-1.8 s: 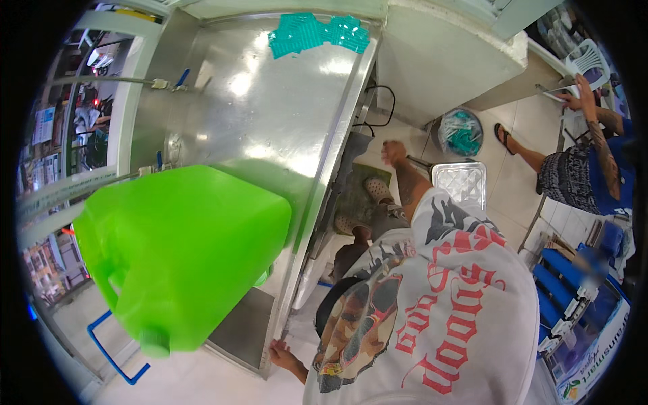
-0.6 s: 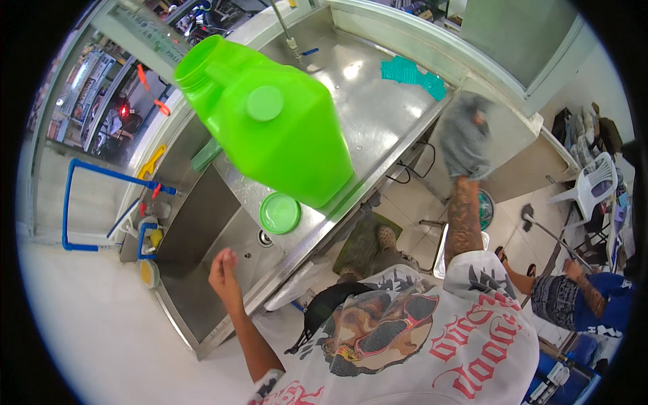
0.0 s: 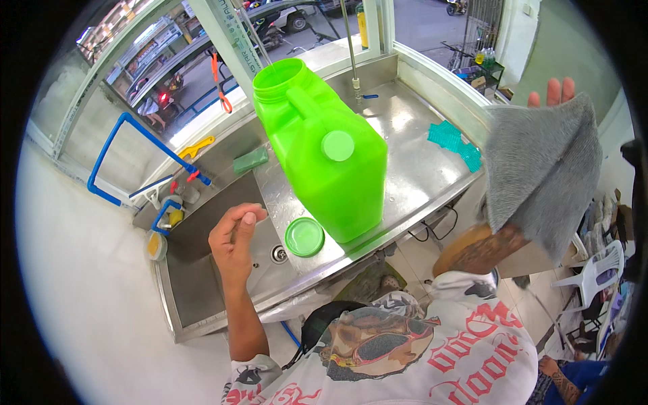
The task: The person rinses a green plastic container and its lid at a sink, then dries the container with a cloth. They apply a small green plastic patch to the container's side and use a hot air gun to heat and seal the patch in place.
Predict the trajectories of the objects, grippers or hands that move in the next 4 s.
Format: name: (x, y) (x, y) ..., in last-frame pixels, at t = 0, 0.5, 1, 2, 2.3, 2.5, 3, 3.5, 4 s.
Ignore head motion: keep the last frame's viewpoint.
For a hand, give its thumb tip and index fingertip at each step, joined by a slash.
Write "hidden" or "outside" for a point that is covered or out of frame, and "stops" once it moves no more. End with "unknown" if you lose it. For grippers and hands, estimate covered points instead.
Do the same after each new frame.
green plastic container: (326, 157) (326, 157) (326, 157) (319, 130) (326, 145) (319, 152) (309, 146) (324, 152) (327, 153)
gray cloth: (540, 170) (451, 135) (489, 117) (319, 128) (352, 208) (374, 163) (377, 178) (304, 90) (300, 118)
left hand: (250, 215)/(256, 210) (302, 181)/(285, 165) (336, 169)/(313, 140) (241, 122)/(293, 111) (246, 124)/(307, 120) (246, 133)/(301, 127) (302, 116)/(300, 118) (298, 124)/(292, 133) (290, 130)/(279, 130)
right hand: (520, 150)/(506, 130) (505, 141)/(482, 120) (504, 152)/(486, 117) (294, 204)/(299, 161) (348, 220)/(349, 187) (343, 189)/(358, 155) (355, 208)/(344, 176) (308, 103)/(296, 87) (299, 155)/(291, 160)

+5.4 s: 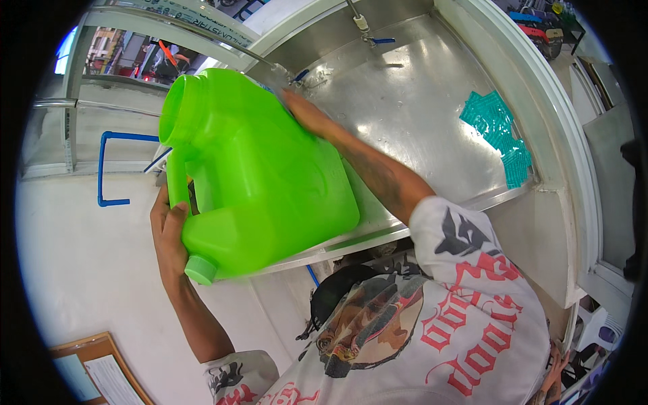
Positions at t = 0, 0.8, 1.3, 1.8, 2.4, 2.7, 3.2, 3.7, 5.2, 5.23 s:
green plastic container: (258, 177) (237, 200) (204, 220) (209, 219) (170, 263) (170, 263) (170, 263) (170, 263) (239, 211) (238, 211)
gray cloth: (277, 93) (354, 234) (194, 287) (254, 234) (299, 237) (288, 239) (222, 262) (193, 280) (219, 169) (215, 175)
left hand: (183, 204)/(191, 183) (166, 189)/(188, 168) (194, 278)/(202, 254) (218, 207)/(233, 193) (298, 224)/(295, 215) (286, 238)/(281, 233) (203, 223)/(207, 218) (174, 256)/(195, 238) (237, 199)/(248, 181) (236, 209)/(239, 186)
right hand: (278, 109)/(272, 101) (334, 259)/(334, 237) (206, 315)/(188, 295) (189, 224)/(194, 195) (217, 319)/(212, 313) (265, 286)/(268, 278) (214, 266)/(223, 261) (153, 248)/(166, 248) (168, 210)/(207, 151) (169, 212)/(204, 152)

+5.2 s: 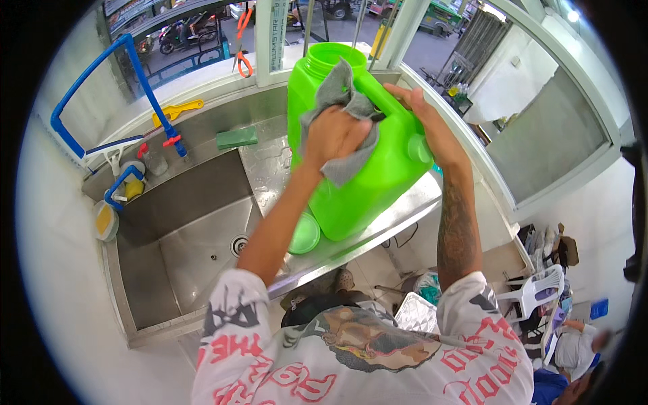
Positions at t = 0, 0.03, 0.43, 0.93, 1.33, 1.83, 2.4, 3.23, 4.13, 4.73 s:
green plastic container: (359, 152) (361, 150) (351, 143) (357, 132) (358, 142) (352, 137) (360, 141) (376, 131) (373, 140) (369, 140)
gray cloth: (339, 116) (340, 118) (299, 104) (348, 183) (318, 193) (363, 214) (342, 201) (326, 223) (333, 102) (313, 152)
left hand: (365, 139)/(364, 134) (366, 146)/(363, 132) (333, 102)/(318, 79) (366, 169)/(351, 147) (336, 182)/(314, 169) (390, 224)/(384, 205) (393, 210)/(368, 194) (353, 220)/(347, 195) (353, 91)/(329, 73) (318, 130)/(328, 131)
right hand: (412, 93)/(385, 91) (410, 94)/(387, 89) (394, 121)/(390, 87) (412, 125)/(405, 88) (415, 122)/(402, 87) (417, 117)/(400, 87) (409, 114)/(395, 85) (399, 118)/(385, 90) (411, 118)/(411, 98) (424, 106)/(419, 94)

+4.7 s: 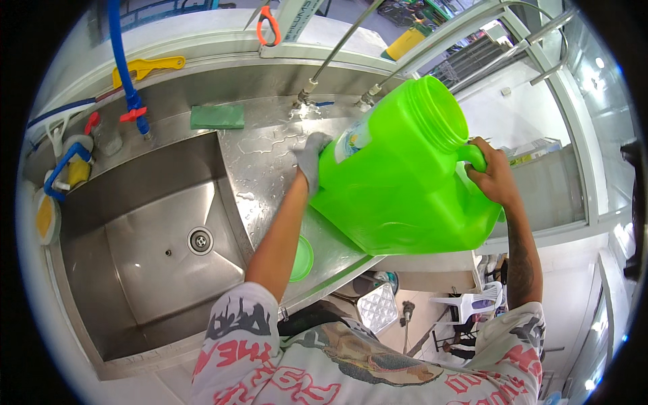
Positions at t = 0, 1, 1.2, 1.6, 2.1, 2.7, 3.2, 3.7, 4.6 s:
green plastic container: (400, 180) (407, 185) (413, 181) (430, 195) (443, 220) (504, 236) (446, 209) (441, 198) (409, 197)
gray cloth: (312, 160) (342, 105) (322, 139) (327, 142) (439, 196) (528, 285) (473, 201) (412, 166) (482, 316)
left hand: (326, 137)/(335, 138) (383, 98)/(379, 96) (363, 114)/(363, 114) (342, 115)/(336, 96) (396, 165)/(404, 131) (487, 305)/(481, 272) (467, 213)/(474, 181) (482, 221)/(475, 186) (395, 302)/(386, 292)
right hand: (470, 168)/(469, 153) (464, 173)/(461, 155) (460, 171)/(458, 152) (442, 169)/(439, 149) (453, 136)/(430, 138) (491, 271)/(490, 247) (462, 191)/(441, 158) (348, 147)/(333, 146) (400, 301)/(390, 296)

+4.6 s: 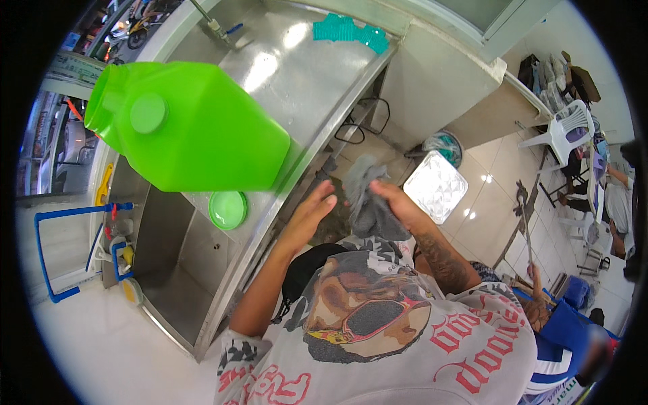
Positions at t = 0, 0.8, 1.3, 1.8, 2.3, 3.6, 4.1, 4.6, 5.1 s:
gray cloth: (372, 200) (319, 226) (306, 208) (304, 191) hidden hidden hidden hidden hidden
small teal plastic seal band: hidden hidden hidden hidden hidden (273, 92) (120, 125) (137, 89) (137, 115)
left hand: (332, 199)/(333, 187) (316, 225)/(321, 224) (278, 244)/(283, 246) (263, 268)/(263, 270) (235, 216)/(224, 208) (269, 96)/(252, 90) (127, 114)/(121, 108) (141, 91)/(132, 81) (149, 121)/(137, 103)
right hand: (372, 186)/(359, 184) (342, 209)/(343, 203) (315, 198)/(322, 195) (400, 224)/(397, 225) (360, 104)/(355, 107) (290, 89)/(272, 93) (158, 100)/(145, 83) (177, 58)/(162, 61) (173, 91)/(163, 84)

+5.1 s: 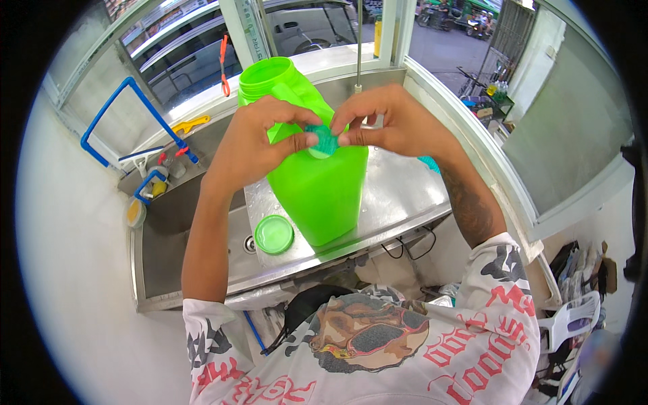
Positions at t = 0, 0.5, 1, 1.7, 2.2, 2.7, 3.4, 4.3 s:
dark gray hot air gun: hidden hidden hidden hidden hidden (348, 251) (469, 266) (457, 181)
left hand: (313, 144)/(311, 123) (299, 166)/(306, 128) (306, 163)/(310, 118) (237, 328)/(233, 331) (237, 327)/(236, 332) (229, 312)/(229, 316) (227, 244)/(228, 242) (311, 159)/(294, 129)
right hand: (343, 144)/(339, 131) (336, 172)/(332, 133) (376, 200)/(393, 174) (364, 237)/(364, 237) (361, 229)/(366, 226) (366, 257)/(357, 241) (481, 302)/(459, 282) (459, 211)/(453, 196)

